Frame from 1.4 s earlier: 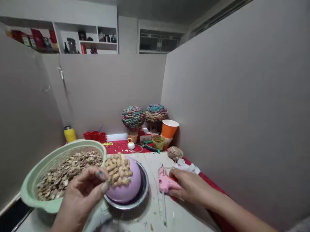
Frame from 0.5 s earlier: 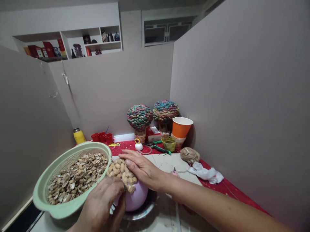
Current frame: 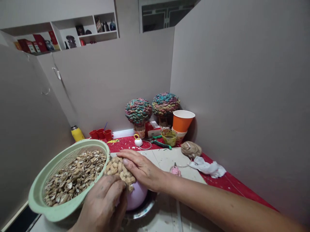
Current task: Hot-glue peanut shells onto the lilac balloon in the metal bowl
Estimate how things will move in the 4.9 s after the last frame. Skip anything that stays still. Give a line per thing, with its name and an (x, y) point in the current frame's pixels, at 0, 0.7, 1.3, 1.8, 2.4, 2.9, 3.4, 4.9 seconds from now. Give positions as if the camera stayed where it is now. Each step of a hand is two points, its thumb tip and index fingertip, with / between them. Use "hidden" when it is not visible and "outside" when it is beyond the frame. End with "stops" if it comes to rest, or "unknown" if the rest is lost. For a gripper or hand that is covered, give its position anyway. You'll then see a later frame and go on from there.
pink hot glue gun: (175, 172) (175, 172) (175, 172) hidden hidden hidden hidden (181, 194)
peanut shell: (131, 188) (131, 191) (133, 185) (131, 185) (128, 186) (124, 188) (124, 188) hidden
left hand: (121, 189)/(128, 186) (119, 196)/(127, 192) (127, 196)/(118, 167) (121, 188)/(120, 167) (122, 188)/(122, 167) (123, 189)/(122, 168) (123, 190)/(121, 168) (122, 191)/(108, 172)
right hand: (124, 161)/(116, 155) (125, 163)/(117, 157) (130, 157)/(124, 151) (130, 182)/(126, 185) (130, 184)/(127, 188) (138, 184)/(128, 182) (138, 191)/(129, 188) (189, 199)/(188, 194)

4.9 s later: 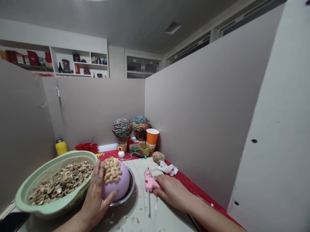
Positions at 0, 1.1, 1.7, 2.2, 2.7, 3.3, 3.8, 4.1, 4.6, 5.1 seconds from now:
pink hot glue gun: (151, 182) (163, 157) (160, 153) (163, 152) (163, 152) (164, 152) (171, 148) (171, 148) (168, 149) (167, 150)
red-handled scissors: hidden (137, 177) (137, 177) (137, 177) (138, 171) (141, 173) (148, 176) (152, 175) (152, 172) (154, 167)
left hand: (111, 185)/(103, 166) (109, 187)/(103, 169) (108, 188)/(100, 170) (147, 220)/(149, 194) (156, 190)/(143, 169) (162, 182)/(149, 167) (169, 170)/(163, 159) (156, 180)/(149, 162) (162, 191)/(152, 170) (162, 181)/(155, 166)
right hand: (156, 189)/(156, 186) (153, 157)/(153, 162) (153, 152)/(151, 157) (156, 151)/(154, 155) (156, 152)/(154, 156) (157, 151)/(155, 155) (163, 148)/(161, 151) (164, 147)/(162, 150) (162, 149)/(160, 152) (160, 150)/(158, 153)

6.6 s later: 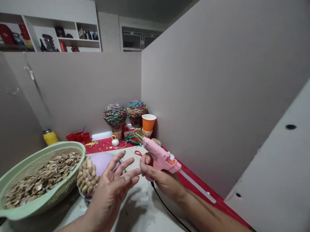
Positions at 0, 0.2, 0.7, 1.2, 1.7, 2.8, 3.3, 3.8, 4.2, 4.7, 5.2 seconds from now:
lilac balloon with peanut shells: (98, 171) (98, 171) (98, 171) (98, 171) (98, 171) (101, 173) (100, 174) (100, 170) (101, 172) (103, 168) (104, 169)
pink hot glue gun: (161, 157) (164, 160) (184, 173) (160, 160) (150, 158) (129, 151) (129, 153) (131, 152) (133, 152) (134, 153) (131, 154)
left hand: (133, 171)/(122, 152) (135, 181)/(125, 156) (114, 163)/(103, 140) (97, 172)/(94, 158) (69, 207)/(65, 190) (97, 196)/(82, 172) (92, 182)/(78, 159) (94, 172)/(79, 151) (97, 179)/(86, 156) (98, 183)/(87, 159) (101, 191)/(93, 166)
right hand: (142, 163)/(145, 171) (143, 164)/(146, 170) (153, 177)/(160, 179) (141, 170)/(146, 170) (137, 161)/(138, 163) (119, 153)/(117, 151) (120, 155)/(116, 153) unknown

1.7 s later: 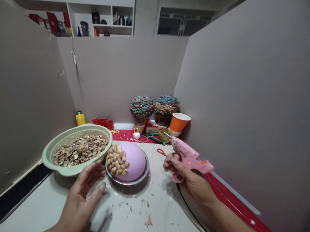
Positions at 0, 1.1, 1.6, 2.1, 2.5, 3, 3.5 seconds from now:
lilac balloon with peanut shells: (127, 161) (130, 158) (129, 159) (129, 156) (129, 158) (131, 154) (131, 156)
pink hot glue gun: (189, 159) (161, 145) (161, 147) (162, 147) (162, 147) (163, 148) (160, 149)
left hand: (105, 180)/(99, 164) (126, 177)/(114, 153) (122, 164)/(113, 141) (124, 156)/(113, 134) (125, 163)/(119, 140) (125, 166)/(120, 143) (126, 175)/(124, 150)
right hand: (172, 157)/(172, 160) (151, 145)/(146, 142) (151, 147)/(145, 144) unknown

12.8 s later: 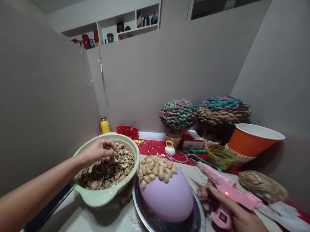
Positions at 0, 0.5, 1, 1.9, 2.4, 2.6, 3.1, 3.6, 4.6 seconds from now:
pink hot glue gun: (226, 190) (284, 229) outside outside outside outside outside outside (243, 211)
peanut shell: (115, 153) outside outside outside outside outside outside outside (158, 180)
left hand: (118, 154)/(117, 152) outside/(162, 227) outside outside outside outside outside/(189, 225) outside/(186, 223) (156, 188)/(160, 192)
right hand: (209, 187)/(204, 193) (231, 213)/(223, 219) outside outside outside outside outside outside (215, 203)/(199, 185)

